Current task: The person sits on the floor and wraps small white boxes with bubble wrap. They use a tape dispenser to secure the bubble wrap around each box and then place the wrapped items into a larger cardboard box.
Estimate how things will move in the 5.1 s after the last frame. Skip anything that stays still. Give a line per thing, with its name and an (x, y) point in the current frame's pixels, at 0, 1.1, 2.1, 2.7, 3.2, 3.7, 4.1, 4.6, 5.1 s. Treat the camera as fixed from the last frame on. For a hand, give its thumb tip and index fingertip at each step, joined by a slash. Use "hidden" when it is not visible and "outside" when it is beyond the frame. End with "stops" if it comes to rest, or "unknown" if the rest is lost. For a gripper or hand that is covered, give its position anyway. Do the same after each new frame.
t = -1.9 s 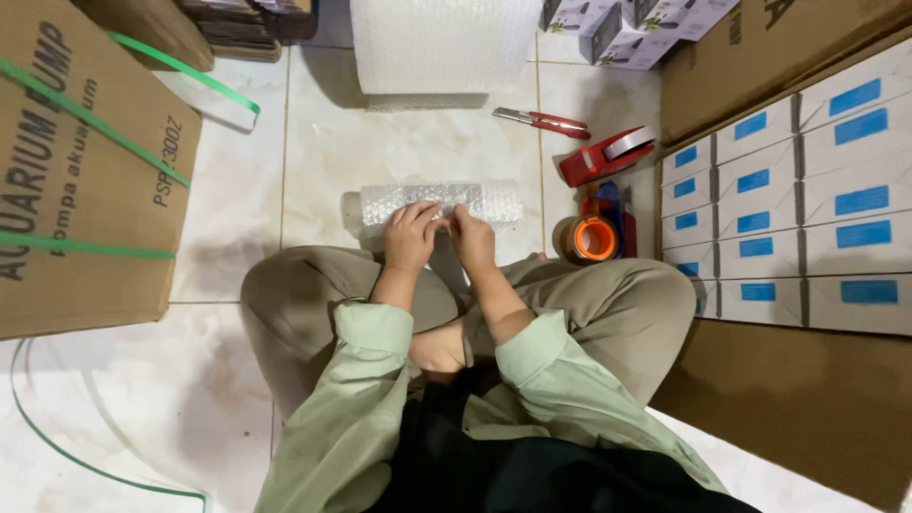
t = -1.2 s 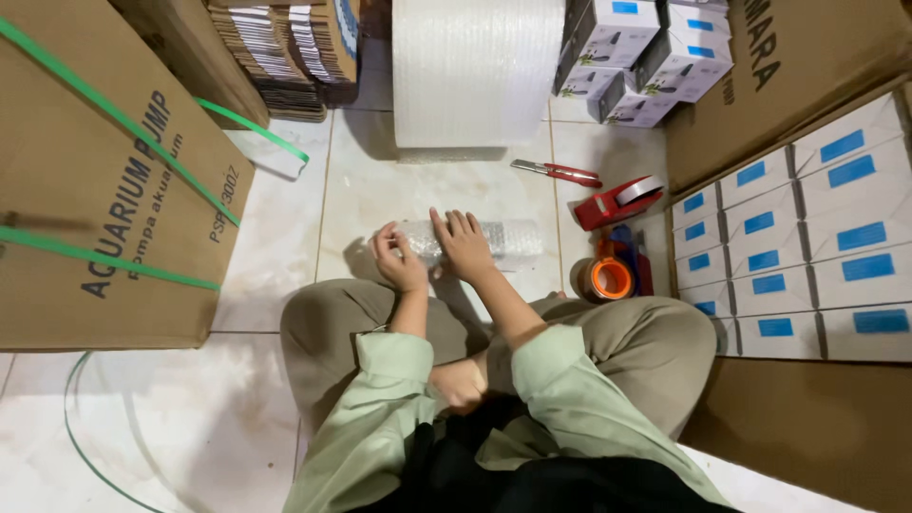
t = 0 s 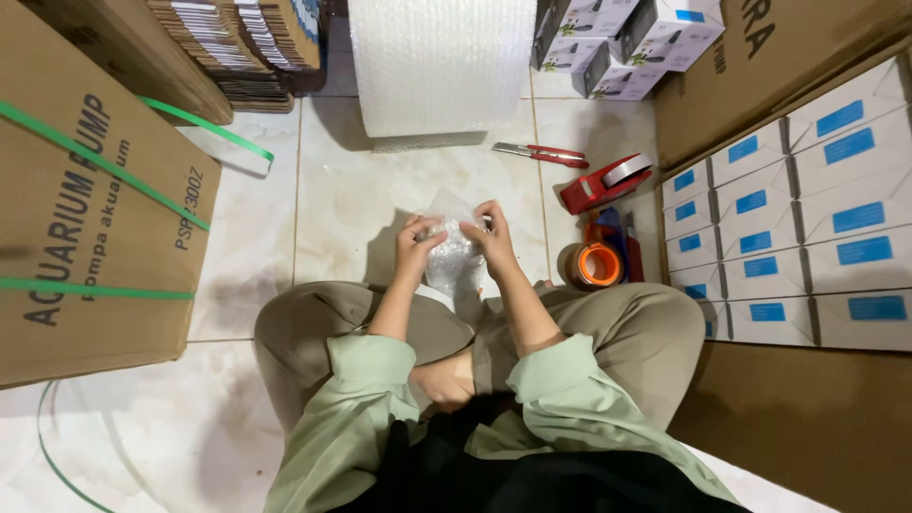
bubble-wrapped small box: (452, 254) (463, 251) (459, 253) (458, 252) (465, 258) (483, 252) (484, 254) (471, 248) (470, 259)
left hand: (450, 232)/(443, 222) (461, 262)/(471, 250) (464, 263)/(466, 266) (466, 265)/(454, 263) (449, 247)/(439, 239) (464, 286)/(459, 222) (467, 286)/(444, 219) (465, 249)/(456, 227) (468, 261)/(469, 236)
right hand: (462, 223)/(476, 215) (588, 182)/(596, 189) (474, 245)/(471, 246) (466, 263)/(492, 269) (504, 231)/(490, 246) (507, 250)/(504, 205) (542, 227)/(541, 219) (479, 242)/(483, 229) (474, 249)/(482, 224)

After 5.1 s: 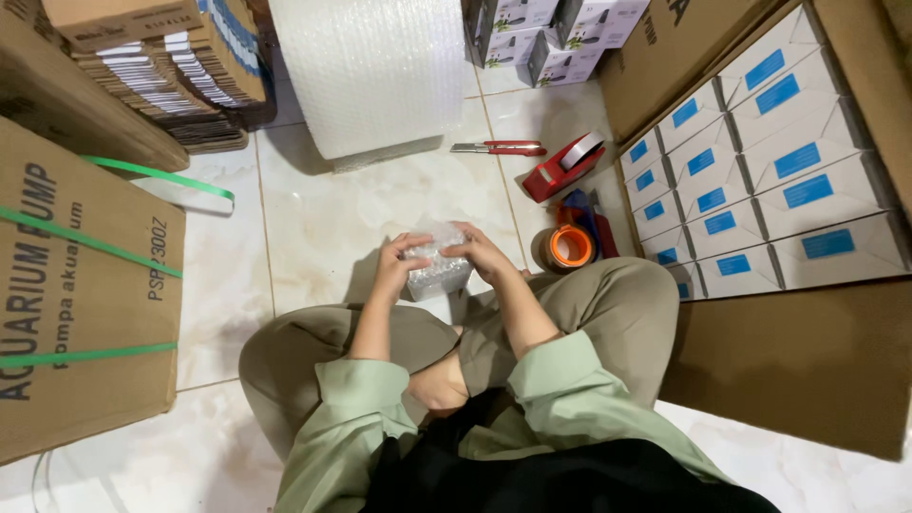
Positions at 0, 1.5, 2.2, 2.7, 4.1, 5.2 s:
bubble-wrapped small box: (436, 262) (437, 256) (428, 259) (437, 257) (413, 258) (366, 244)
blue and orange packing tape dispenser: (573, 235) (573, 235) (573, 235) (573, 235) (448, 258) (432, 264)
left hand: (434, 264)/(431, 240) (432, 262)/(448, 256) (425, 262)/(435, 266) (434, 254)/(426, 241) (433, 290)/(440, 214) (408, 284)/(416, 243)
right hand: (437, 252)/(442, 226) (534, 175)/(533, 177) (426, 244)/(439, 261) (489, 268)/(496, 249) (464, 288)/(437, 242) (448, 284)/(420, 246)

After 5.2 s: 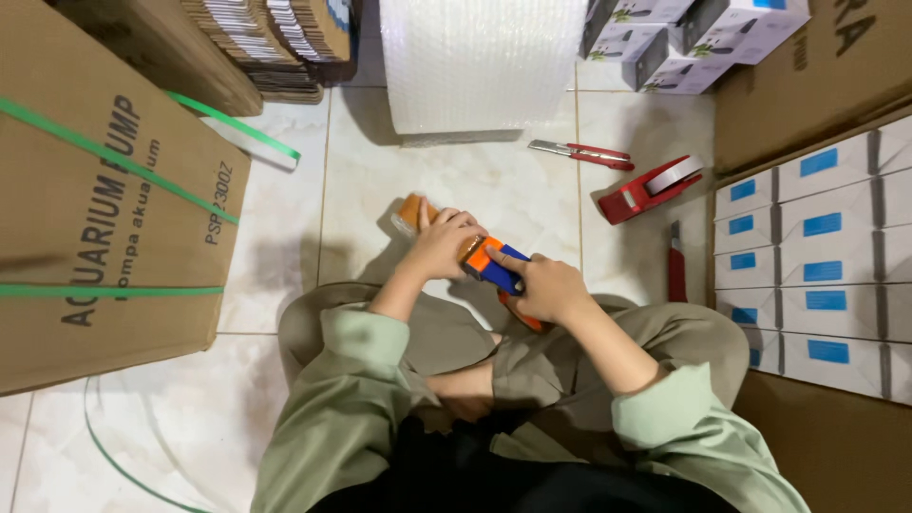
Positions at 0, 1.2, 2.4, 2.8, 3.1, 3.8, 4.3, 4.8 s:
bubble-wrapped small box: (432, 231) (425, 231) (443, 227) (442, 211) (418, 232) (519, 248) (489, 258) (569, 252)
blue and orange packing tape dispenser: (502, 275) (494, 269) (496, 261) (505, 259) (621, 264) stops
left hand: (465, 281)/(484, 241) (404, 236)/(416, 191) (442, 251)/(473, 209) (469, 246)/(464, 208) (455, 247)/(421, 199) (507, 309)/(491, 233) (449, 238)/(450, 213) (473, 258)/(459, 240)
right hand: (513, 299)/(491, 252) (498, 296)/(483, 253) (500, 284)/(484, 240) (508, 282)/(499, 239) (627, 264)/(604, 223) (568, 213)/(559, 197) (511, 262)/(534, 218) (614, 263)/(613, 239)

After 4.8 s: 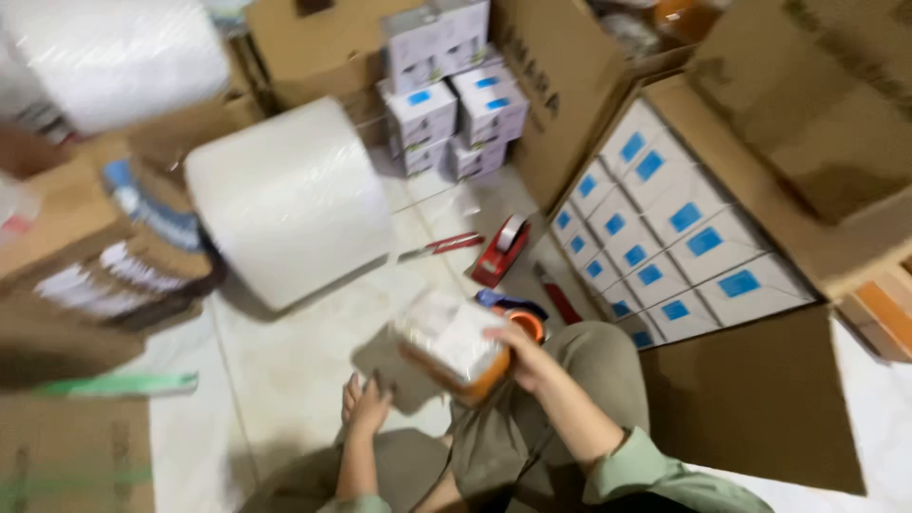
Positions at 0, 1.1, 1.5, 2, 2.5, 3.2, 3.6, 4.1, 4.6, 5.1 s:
small white product box: (413, 47) (413, 47) (413, 47) (413, 47) (413, 47) (413, 47) (413, 47) (433, 91) (438, 134) (380, 312)
left hand: (390, 385)/(374, 375) (390, 340)/(378, 325) (366, 305)/(355, 288) (389, 347)/(372, 345) (423, 406)/(411, 385) (421, 392)/(418, 388) (435, 398)/(424, 392) (433, 397)/(421, 395) (419, 395)/(424, 391) (382, 349)/(353, 327)
right hand: (487, 336)/(481, 315) (415, 314)/(402, 301) (383, 308)/(372, 298) (311, 281)/(286, 246) (251, 204)/(235, 169) (369, 115)/(365, 100) (419, 75)/(395, 29) (429, 96)/(450, 61) (422, 150)/(462, 123) (398, 332)/(371, 298)

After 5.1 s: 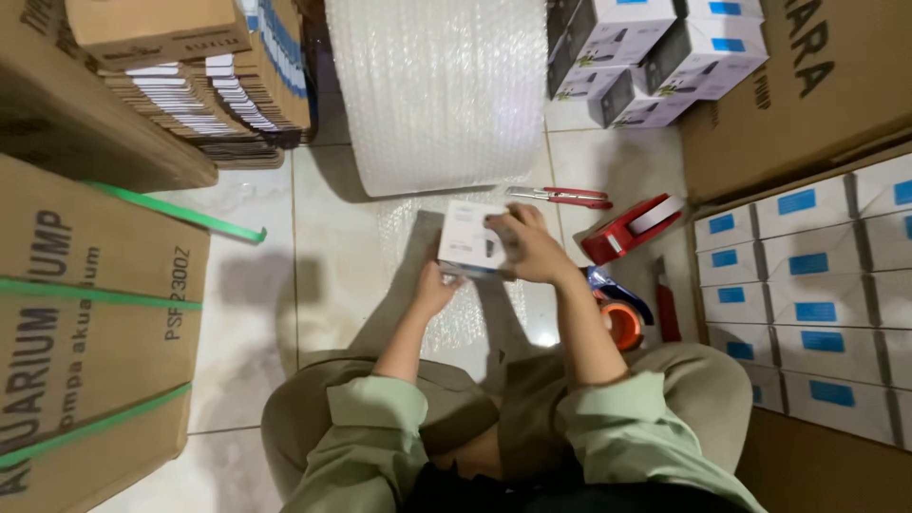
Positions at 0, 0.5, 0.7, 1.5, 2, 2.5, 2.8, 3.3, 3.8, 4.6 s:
large bubble wrap roll: (439, 88) (439, 88) (439, 88) (439, 88) (439, 88) (439, 88) (443, 123) (442, 140) stops
small white product box: (477, 239) (449, 234) (447, 234) (446, 231) (448, 230) (448, 230) (448, 230) (451, 289) (452, 280) (449, 288)
left hand: (467, 281)/(444, 244) (433, 270)/(408, 245) (430, 268)/(407, 243) (428, 266)/(407, 240) (446, 358)/(445, 303) (436, 319)/(444, 327) (451, 363)/(450, 367) (455, 383)/(454, 383) (454, 380)/(454, 382) (464, 390)/(455, 388)
right hand: (501, 276)/(485, 226) (457, 254)/(477, 223) (456, 258)/(481, 223) (455, 256)/(481, 222) (450, 330)/(449, 290) (464, 317)/(459, 318) (470, 363)/(470, 363) (462, 328)/(432, 279) (464, 315)/(434, 265) (460, 329)/(435, 267)

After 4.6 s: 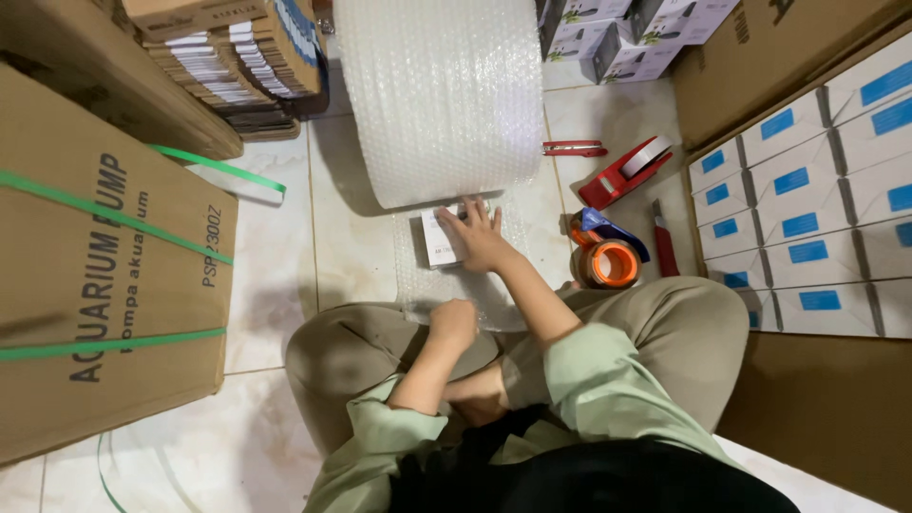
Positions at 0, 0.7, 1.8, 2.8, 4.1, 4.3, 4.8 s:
large bubble wrap roll: (440, 98) (440, 98) (435, 46) stops
left hand: (471, 325)/(463, 324) (440, 210)/(444, 209) (478, 335)/(476, 331) (481, 342)/(478, 336) (446, 183)/(443, 187) stops
right hand: (465, 268)/(439, 210) (474, 211)/(476, 209) (448, 156)/(437, 106) (468, 252)/(439, 196) (470, 193)/(468, 192) (471, 194)/(469, 194) (628, 196)/(643, 200)

